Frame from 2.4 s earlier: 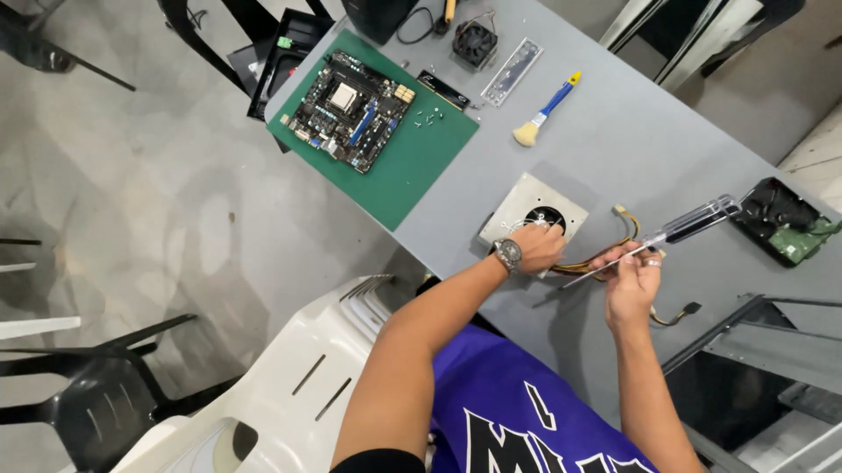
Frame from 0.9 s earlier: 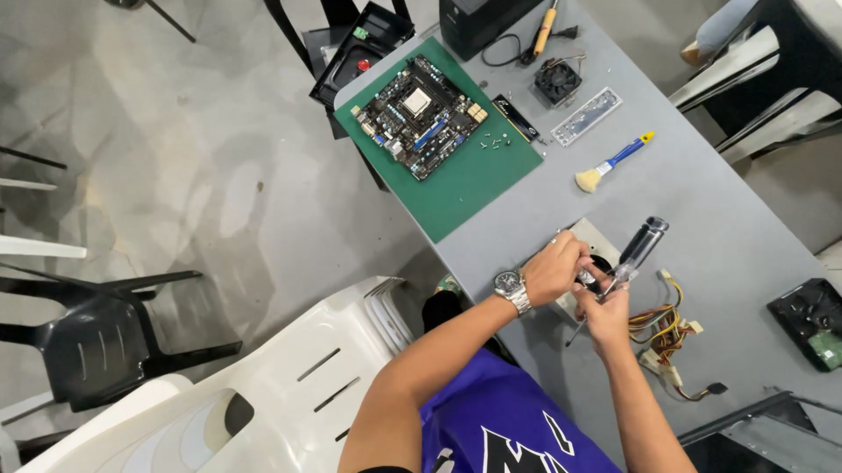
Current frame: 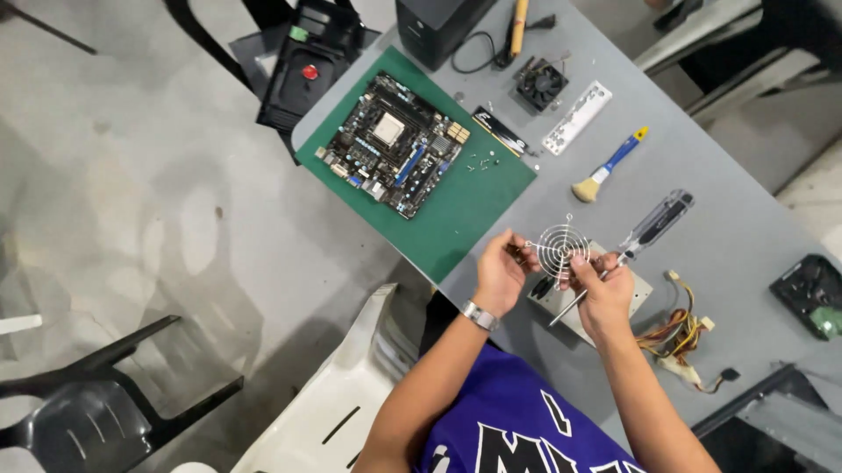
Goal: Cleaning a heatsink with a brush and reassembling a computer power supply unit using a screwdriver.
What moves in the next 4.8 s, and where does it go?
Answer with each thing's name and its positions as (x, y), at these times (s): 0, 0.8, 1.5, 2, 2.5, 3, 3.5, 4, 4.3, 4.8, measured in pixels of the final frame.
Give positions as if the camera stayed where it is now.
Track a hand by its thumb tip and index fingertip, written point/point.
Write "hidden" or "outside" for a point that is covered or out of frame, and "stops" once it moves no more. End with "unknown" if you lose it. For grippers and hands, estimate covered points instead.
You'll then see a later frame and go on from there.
clear-handled screwdriver: (631, 247) (539, 197) (549, 241) (630, 387) (778, 459) (831, 428) (733, 352) (730, 346) (705, 319) (734, 336)
round wire fan grille: (563, 250) (498, 219) (481, 202) stops
left hand: (510, 231)/(522, 244) (440, 241)/(443, 241) (468, 194)/(462, 209) (507, 117)/(514, 119) (564, 238)/(563, 208) (563, 296)/(562, 250) (627, 311)/(633, 293) (623, 308)/(632, 296) (625, 307)/(631, 304) (635, 315)/(645, 316)
right hand: (574, 258)/(601, 265) (506, 213)/(526, 216) (535, 253)/(544, 268) (612, 396)/(614, 418) (760, 414)/(755, 427) (801, 385)/(807, 400) (720, 321)/(715, 332) (716, 315)/(711, 324) (667, 296)/(677, 311) (723, 335)/(716, 339)

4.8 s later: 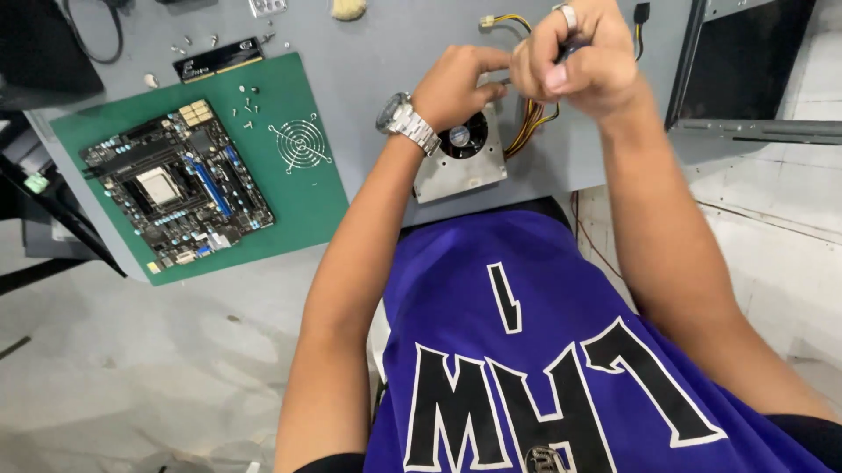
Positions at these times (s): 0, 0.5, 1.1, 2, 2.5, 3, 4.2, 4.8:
clear-handled screwdriver: (559, 55) (555, 42) (548, 51) (517, 27) (522, 40) outside outside outside
left hand: (504, 92)/(512, 81) (508, 78)/(499, 78) (514, 81)/(507, 85) (535, 67)/(515, 18) (546, 63)/(529, 71) (492, 97)/(486, 81) (507, 101)/(493, 84) (503, 100)/(489, 82)
right hand: (544, 74)/(552, 74) (542, 42)/(552, 65) (617, 10)/outside (510, 88)/(497, 76) (519, 82)/(506, 72) (524, 47)/(518, 38) (543, 49)/(540, 40) (519, 58)/(517, 50)

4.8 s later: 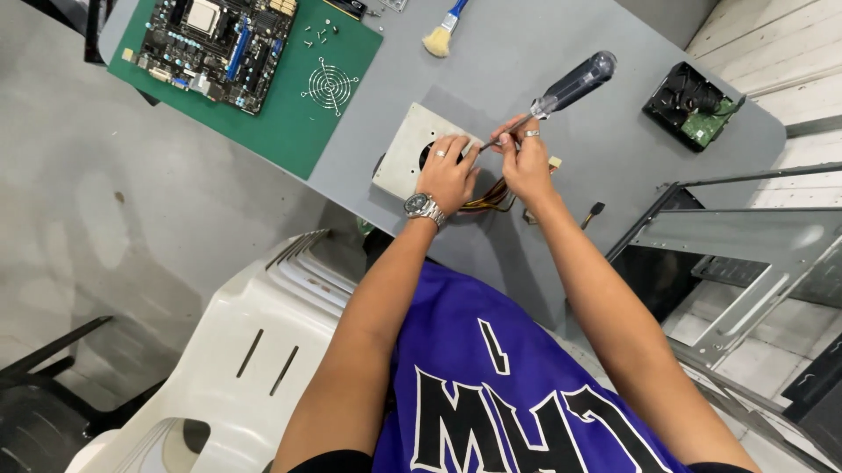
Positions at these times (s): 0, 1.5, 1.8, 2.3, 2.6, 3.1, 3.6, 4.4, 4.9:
clear-handled screwdriver: (546, 105) (559, 120) (575, 141) (542, 199) (516, 199) (489, 186) (517, 171) (455, 175) (451, 178)
left hand: (479, 166)/(478, 144) (476, 165)/(478, 147) (481, 152)/(478, 149) (402, 164)/(400, 163) (404, 214)/(405, 206) (453, 206)/(457, 180) (461, 198)/(464, 191) (463, 191)/(454, 190) (461, 198)/(454, 187)
right hand: (505, 132)/(507, 127) (525, 129)/(523, 126) (536, 146)/(535, 142) (500, 199)/(502, 197) (477, 201)/(479, 200) (465, 191)/(462, 191) (503, 171)/(521, 147) (451, 202)/(466, 187) (454, 193)/(455, 187)

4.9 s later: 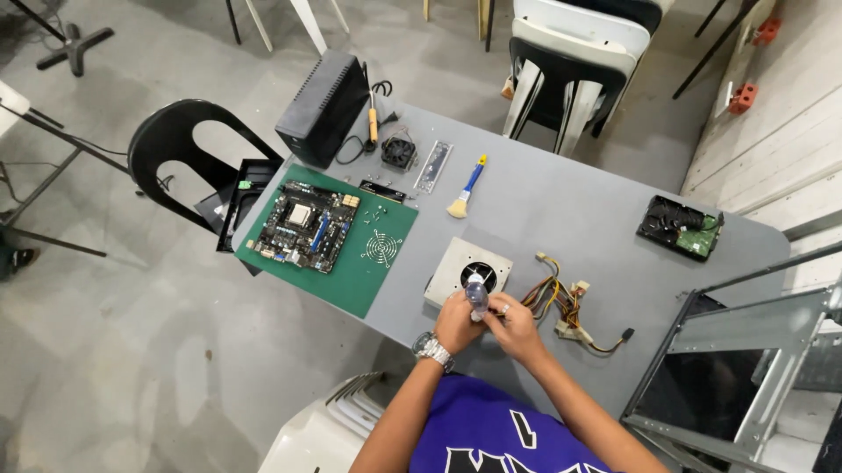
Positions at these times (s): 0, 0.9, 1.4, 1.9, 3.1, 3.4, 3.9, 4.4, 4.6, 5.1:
clear-handled screwdriver: (476, 300) (493, 299) (511, 290) (525, 307) (476, 278) (466, 271) (458, 285) (447, 308) (438, 317) (432, 268)
left hand: (490, 317)/(482, 308) (488, 312)/(478, 313) (494, 314)/(490, 311) (494, 332)/(493, 309) (422, 307)/(418, 300) (431, 294)/(425, 284) (431, 294)/(427, 284) (429, 292)/(427, 287) (427, 290)/(427, 288) (426, 293)/(420, 287)
right hand: (478, 309)/(478, 305) (481, 309)/(490, 302) (489, 305)/(497, 289) (495, 309)/(502, 307) (452, 274)/(465, 274) (443, 270)/(456, 268) (431, 281)/(443, 284) (422, 298)/(432, 306) (414, 310)/(425, 312) (409, 270)/(420, 274)

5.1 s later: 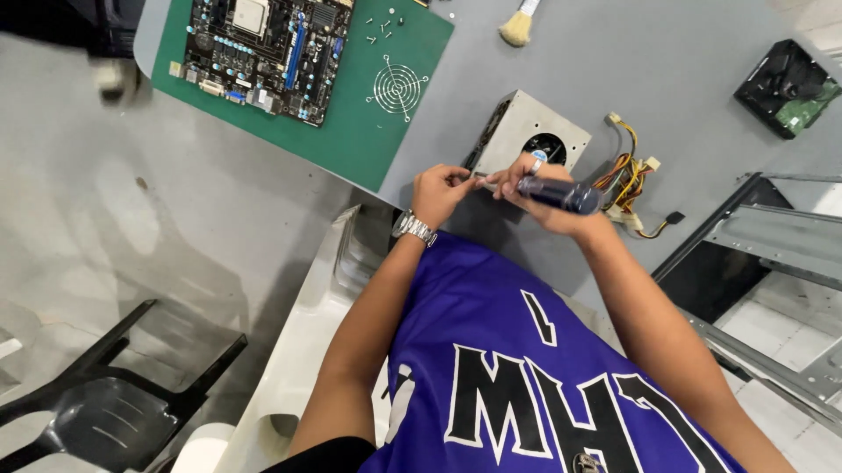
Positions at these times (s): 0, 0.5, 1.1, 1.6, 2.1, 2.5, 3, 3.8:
clear-handled screwdriver: (533, 189) (533, 174) (527, 189) (500, 186) (515, 151) (513, 167) (543, 166) (528, 139)
left hand: (476, 181)/(466, 171) (390, 143)/(391, 131) (482, 190)/(497, 171) (485, 178)/(491, 176) (492, 172)/(493, 168) (491, 184)/(492, 172) (483, 174)/(497, 174) (514, 169)/(493, 163)
right hand: (497, 187)/(510, 193) (495, 173)/(506, 175) (488, 175)/(504, 179) (503, 217)/(505, 222) (489, 175)/(531, 142) (532, 170)/(533, 139) (551, 157)/(551, 147) (501, 176)/(508, 163)

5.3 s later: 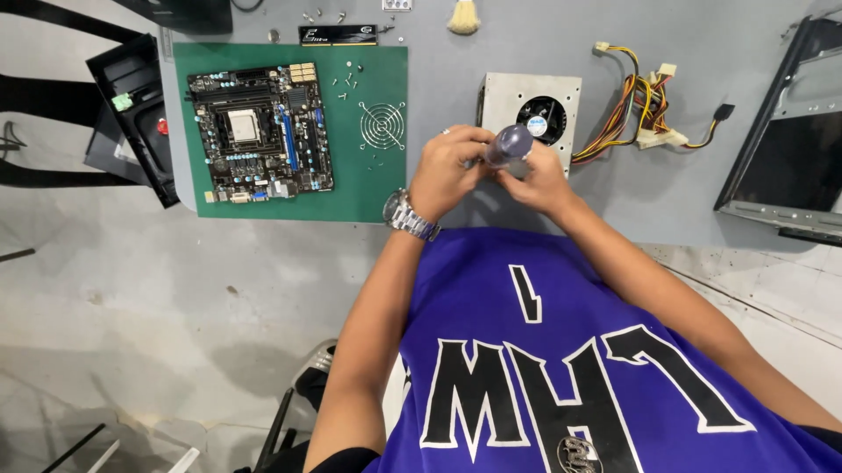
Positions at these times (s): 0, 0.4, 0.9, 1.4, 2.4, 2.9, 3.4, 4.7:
clear-handled screwdriver: (505, 148) (517, 158) (524, 142) (536, 144) (584, 122) (606, 56) (582, 41) (531, 24)
left hand: (501, 162)/(495, 162) (517, 175)/(517, 158) (529, 170)/(509, 142) (518, 156)/(526, 137) (484, 174)/(487, 161) (485, 163)/(480, 164) (480, 168)/(476, 166) (574, 49)/outside
right hand: (493, 168)/(497, 162) (499, 171)/(501, 160) (501, 168)/(505, 165) (505, 162)/(506, 154) (515, 148)/(514, 141) (535, 67)/(538, 65) (517, 61)/(520, 62) (506, 72)/(504, 75)

